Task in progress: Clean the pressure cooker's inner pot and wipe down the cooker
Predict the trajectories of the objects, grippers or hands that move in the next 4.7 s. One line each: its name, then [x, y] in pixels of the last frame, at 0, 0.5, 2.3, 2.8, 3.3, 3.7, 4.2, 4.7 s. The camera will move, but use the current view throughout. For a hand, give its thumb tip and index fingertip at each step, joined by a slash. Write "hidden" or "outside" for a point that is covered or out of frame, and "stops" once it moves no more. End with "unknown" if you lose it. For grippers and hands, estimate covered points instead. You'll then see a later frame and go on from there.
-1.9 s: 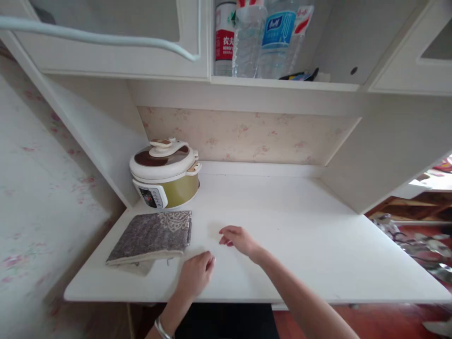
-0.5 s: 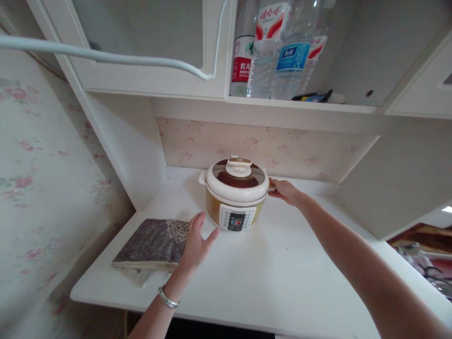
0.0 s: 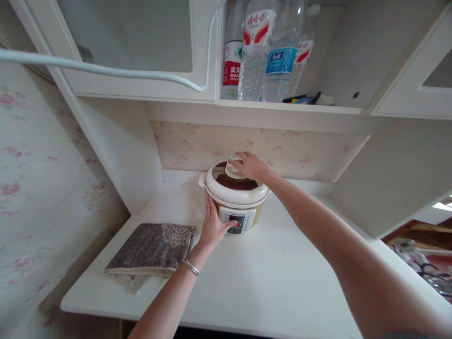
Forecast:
olive and white pressure cooker body: [237, 209] [236, 206] [239, 194] stops
round white and brown cooker lid: [237, 180] [237, 180] [318, 193] [296, 198] [293, 203] [299, 208] stops
left hand: [236, 221]/[210, 196] [235, 217]/[208, 197] [237, 208]/[217, 191] [237, 207]/[216, 191] [237, 207]/[216, 191] [228, 204]/[222, 192] [232, 177]/[223, 179] [227, 174]/[226, 171]
right hand: [232, 162]/[234, 157] [225, 164]/[230, 163] [338, 198]/[329, 195] [307, 207]/[303, 207] [294, 210]/[294, 211] [294, 224]/[297, 222] [290, 253]/[286, 248] [290, 255]/[284, 250]

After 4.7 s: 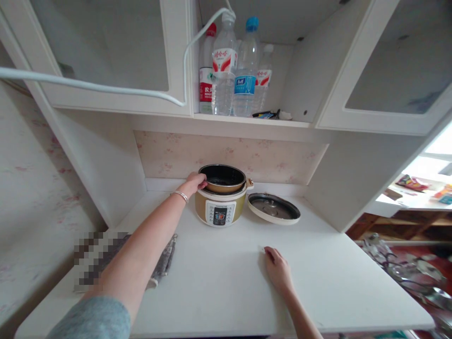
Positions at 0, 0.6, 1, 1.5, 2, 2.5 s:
gold inner pot with black interior: [222, 179] [219, 163] [190, 161] [146, 200] [140, 215] [154, 221]
gray patterned cloth: [124, 259] [124, 259] [124, 259] [121, 259] [167, 268] [198, 270]
left hand: [208, 180]/[206, 177] [198, 157]/[193, 158] [161, 161]/[151, 164] [110, 209]/[93, 217] [108, 224]/[96, 227] [131, 227]/[121, 228]
right hand: [268, 253]/[263, 250] [267, 250]/[264, 247] [263, 248]/[260, 247] [147, 268]/[146, 254] [197, 279]/[194, 261] [198, 284]/[202, 256]

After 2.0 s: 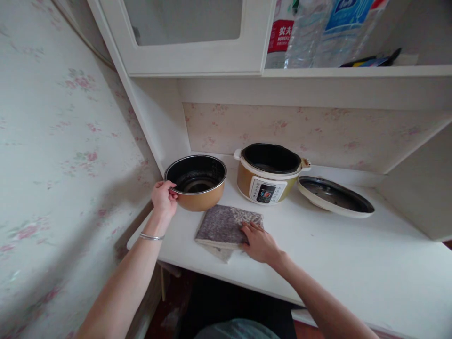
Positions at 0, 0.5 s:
gold inner pot with black interior: [196, 182] [206, 189]
gray patterned cloth: [229, 230] [257, 238]
left hand: [175, 185]/[167, 186] [189, 190]/[182, 190]

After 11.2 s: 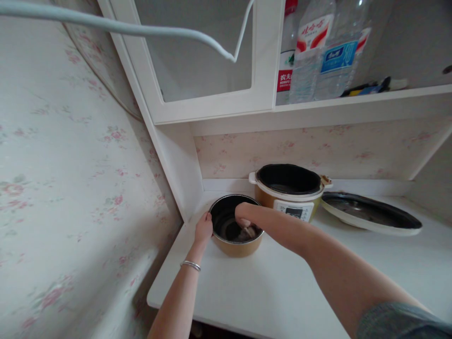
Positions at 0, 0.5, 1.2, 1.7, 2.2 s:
gold inner pot with black interior: [237, 226] [236, 226] [235, 225] [231, 218] [228, 214]
gray patterned cloth: hidden hidden [235, 199] [287, 207] [256, 232]
left hand: [210, 213]/[212, 213] [209, 215]/[212, 213] [208, 216]/[208, 212] [208, 217]/[212, 212] [220, 226]/[219, 224]

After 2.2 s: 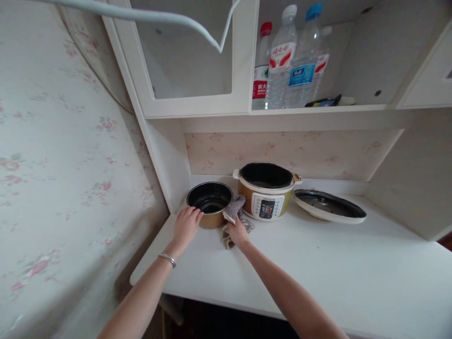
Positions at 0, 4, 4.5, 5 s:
gold inner pot with black interior: [210, 203] [207, 198] [211, 194] [216, 196]
gray patterned cloth: [235, 221] [228, 219] [223, 222] [234, 237]
left hand: [202, 213]/[202, 213] [202, 201]/[205, 196] [213, 208]/[214, 205] [239, 215]/[241, 213]
right hand: [230, 224]/[232, 214] [226, 217]/[232, 203] [222, 222]/[229, 208] [236, 222]/[232, 212]

